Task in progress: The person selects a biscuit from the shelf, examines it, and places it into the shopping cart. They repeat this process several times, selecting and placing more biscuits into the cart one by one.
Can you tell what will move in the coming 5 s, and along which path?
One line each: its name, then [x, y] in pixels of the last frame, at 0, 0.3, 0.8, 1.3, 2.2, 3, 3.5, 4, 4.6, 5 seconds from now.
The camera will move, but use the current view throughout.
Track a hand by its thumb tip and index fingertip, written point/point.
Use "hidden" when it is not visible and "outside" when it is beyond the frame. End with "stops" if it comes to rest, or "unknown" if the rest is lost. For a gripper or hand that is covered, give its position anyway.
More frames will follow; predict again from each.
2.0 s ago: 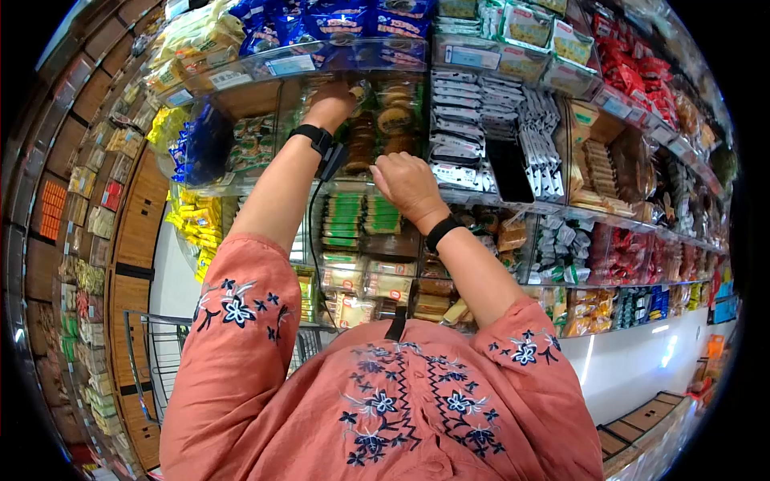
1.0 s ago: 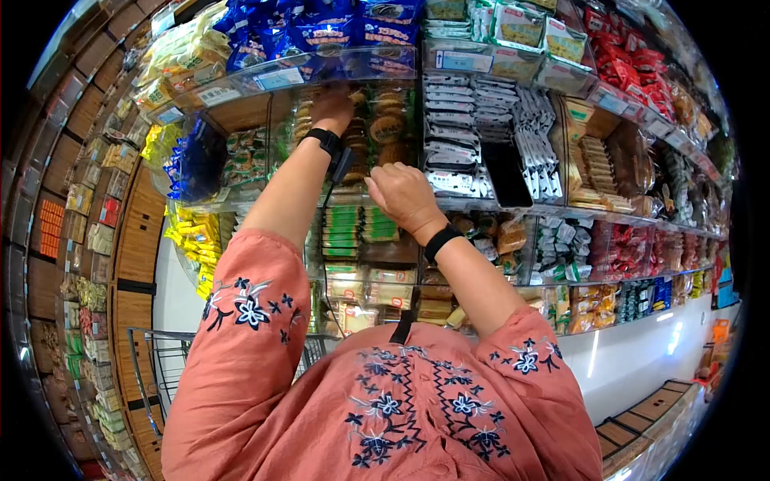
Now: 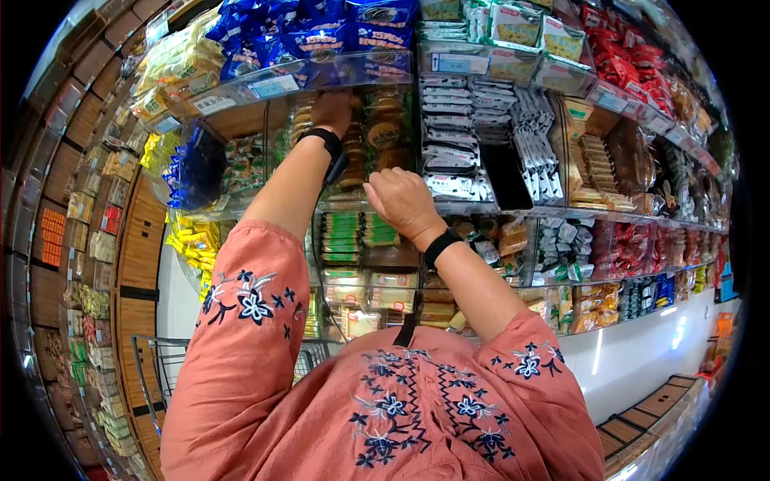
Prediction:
round biscuit in green wrapper: hidden hidden hidden hidden hidden [313, 399] [313, 399] [320, 397] [279, 388] [252, 337]
left hand: [344, 105]/[344, 99] [351, 100]/[350, 96] [341, 106]/[330, 101] [342, 111]/[345, 96] [341, 142]/[333, 128] [245, 398]/[250, 399] [301, 401]/[299, 405] [319, 395]/[313, 402] [276, 389]/[281, 393] [244, 340]/[248, 335]
right hand: [369, 188]/[382, 190] [370, 188]/[382, 190] [369, 188]/[380, 190] [370, 188]/[381, 191] [368, 189]/[380, 192] [287, 282]/[285, 280] [302, 360]/[303, 358] [318, 361]/[321, 361] [301, 354]/[303, 353] [273, 346]/[262, 328]

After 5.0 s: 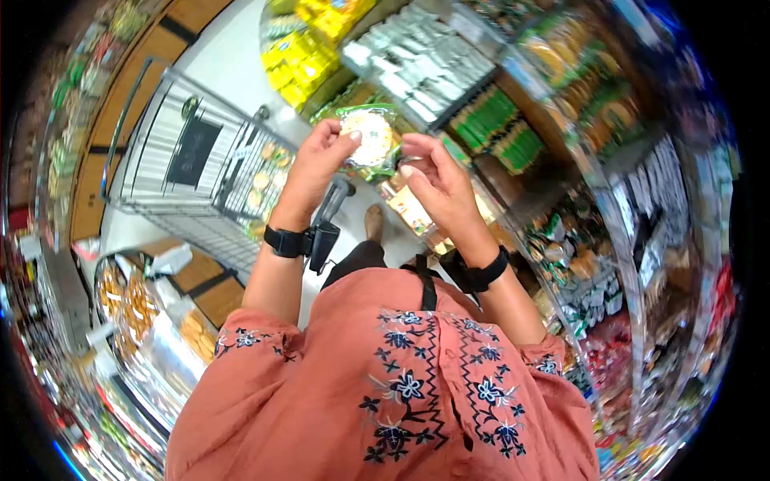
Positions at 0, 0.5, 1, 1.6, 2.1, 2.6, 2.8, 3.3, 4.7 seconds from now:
round biscuit in green wrapper: [367, 138] [579, 184] [607, 229] [601, 226] [605, 216] [649, 173] [638, 133] [621, 118] [629, 127]
left hand: [356, 134]/[356, 131] [558, 167]/[550, 169] [594, 208]/[584, 201] [589, 204]/[577, 205] [589, 191]/[579, 192] [642, 160]/[633, 141] [634, 126]/[625, 102] [614, 111]/[611, 89] [625, 122]/[621, 94]
right hand: [405, 173]/[405, 142] [573, 203]/[562, 178] [623, 247]/[597, 218] [616, 238]/[597, 222] [619, 227]/[600, 213] [649, 214]/[636, 192] [636, 218]/[624, 198] [628, 230]/[618, 211] [611, 227]/[597, 213]

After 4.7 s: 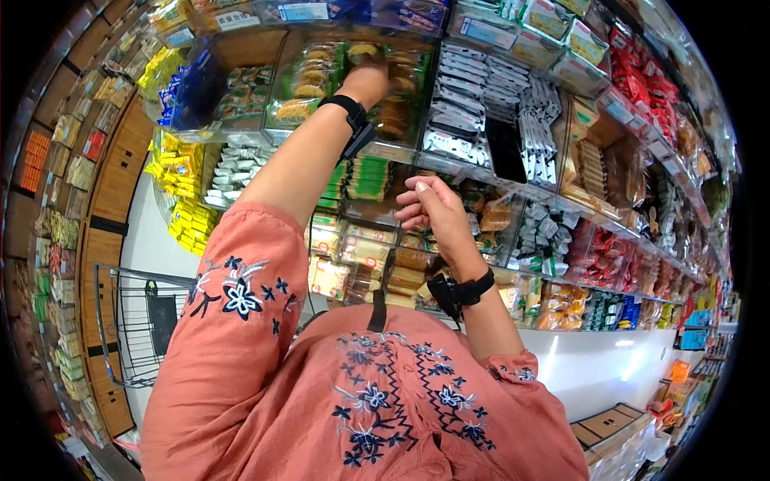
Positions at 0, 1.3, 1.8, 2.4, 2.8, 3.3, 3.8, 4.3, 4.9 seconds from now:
round biscuit in green wrapper: hidden [235, 359] [237, 360] [238, 335] [229, 333] [207, 274] [312, 224] [343, 209] [367, 206]
left hand: [400, 83]/[382, 65] [233, 357]/[230, 362] [235, 357]/[231, 367] [246, 335]/[242, 341] [237, 317]/[241, 324] [192, 290]/[195, 293] [263, 243]/[266, 224] [330, 224]/[335, 216] [347, 215]/[354, 211]
right hand: [422, 183]/[407, 183] [252, 296]/[258, 303] [261, 306]/[265, 312] [259, 306]/[263, 312] [267, 298]/[269, 303] [249, 267]/[248, 259] [323, 214]/[311, 215] [391, 207]/[361, 225] [399, 214]/[389, 217]

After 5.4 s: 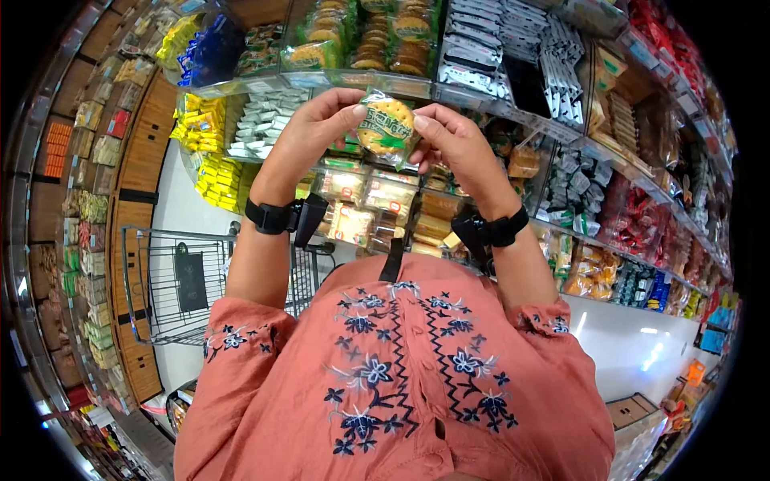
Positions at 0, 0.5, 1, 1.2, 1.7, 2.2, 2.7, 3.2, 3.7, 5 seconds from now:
round biscuit in green wrapper: [386, 126] [386, 122] [382, 118] [379, 121] [384, 94] [402, 29] [412, 38] [412, 36] [409, 34] hidden
left hand: [362, 108]/[369, 102] [360, 106]/[365, 102] [354, 105]/[360, 101] [351, 110]/[356, 103] [368, 96]/[365, 84] [392, 27]/[381, 34] [402, 39]/[392, 36] [405, 45]/[385, 36] [398, 44]/[378, 42] [286, 273]/[276, 272]
right hand: [420, 119]/[407, 124] [420, 109]/[406, 114] [414, 104]/[401, 108] [411, 106]/[398, 109] [417, 82]/[404, 84] [454, 86]/[444, 79] [451, 96]/[442, 91] [442, 97]/[434, 91] [435, 104]/[426, 99] [298, 230]/[301, 234]

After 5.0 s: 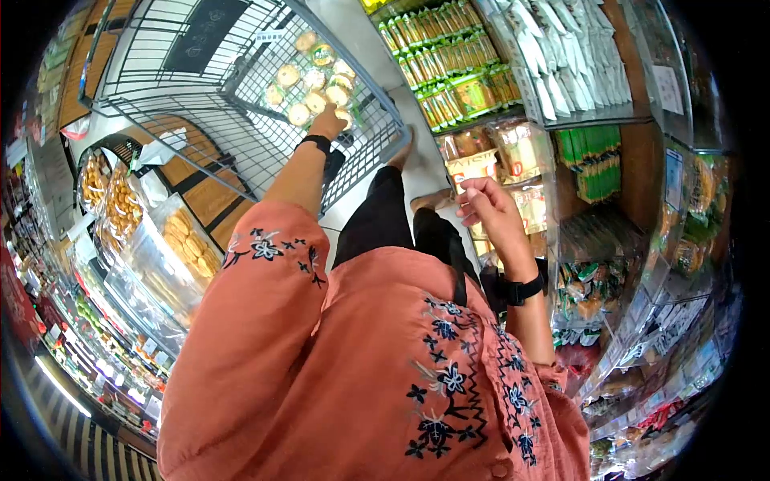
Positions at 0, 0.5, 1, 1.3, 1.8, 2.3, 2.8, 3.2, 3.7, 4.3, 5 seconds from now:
round biscuit in green wrapper: [340, 119] [345, 126] [321, 108] [348, 83] [653, 311] [648, 350] [647, 355] [668, 347] [694, 300] [687, 263] [685, 259]
left hand: [345, 121]/[331, 104] [348, 115]/[338, 120] [320, 118]/[304, 105] [328, 97]/[314, 72] [640, 311]/[657, 264] [642, 350]/[654, 323] [646, 359]/[657, 334] [670, 352]/[681, 322] [698, 300]/[697, 282] [688, 268]/[697, 236] [683, 261]/[686, 238]
right hand: [472, 190]/[462, 186] [464, 190]/[455, 188] [483, 199]/[473, 194] [525, 222]/[512, 208] [635, 341]/[631, 317] [635, 365]/[633, 351] [637, 363]/[634, 355] [657, 358]/[654, 354] [664, 341]/[668, 332] [659, 330]/[664, 322] [661, 331]/[663, 323]

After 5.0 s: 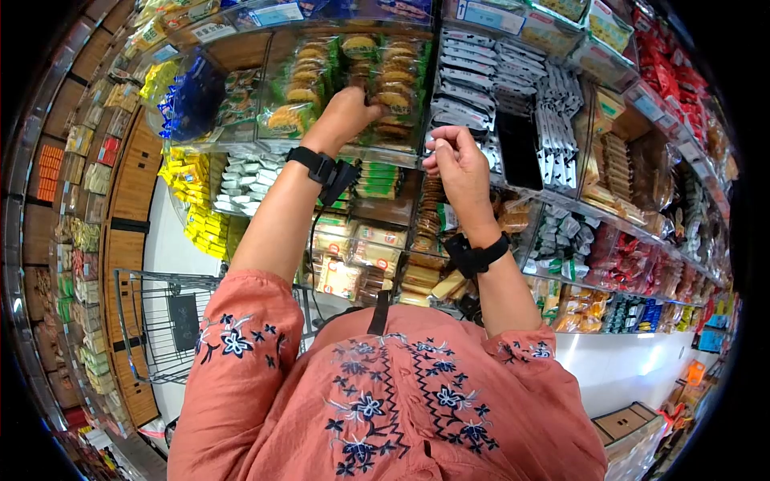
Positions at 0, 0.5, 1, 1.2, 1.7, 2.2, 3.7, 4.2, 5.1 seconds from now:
round biscuit in green wrapper: [265, 309] [265, 309] [265, 309] [265, 309] [265, 309] [269, 302] [288, 249] [340, 189] [375, 111]
left hand: [385, 109]/[363, 108] [360, 116]/[347, 96] [240, 285]/[249, 289] [232, 319]/[238, 320] [261, 313]/[254, 313] [274, 299]/[266, 311] [268, 239]/[275, 223] [309, 213]/[316, 207] [365, 112]/[358, 100]
right hand: [438, 141]/[433, 137] [437, 147]/[431, 142] [326, 273]/[326, 273] [311, 289]/[311, 289] [277, 301]/[281, 302] [289, 303]/[291, 304] [292, 228]/[295, 217] [359, 185]/[360, 177] [434, 149]/[426, 143]

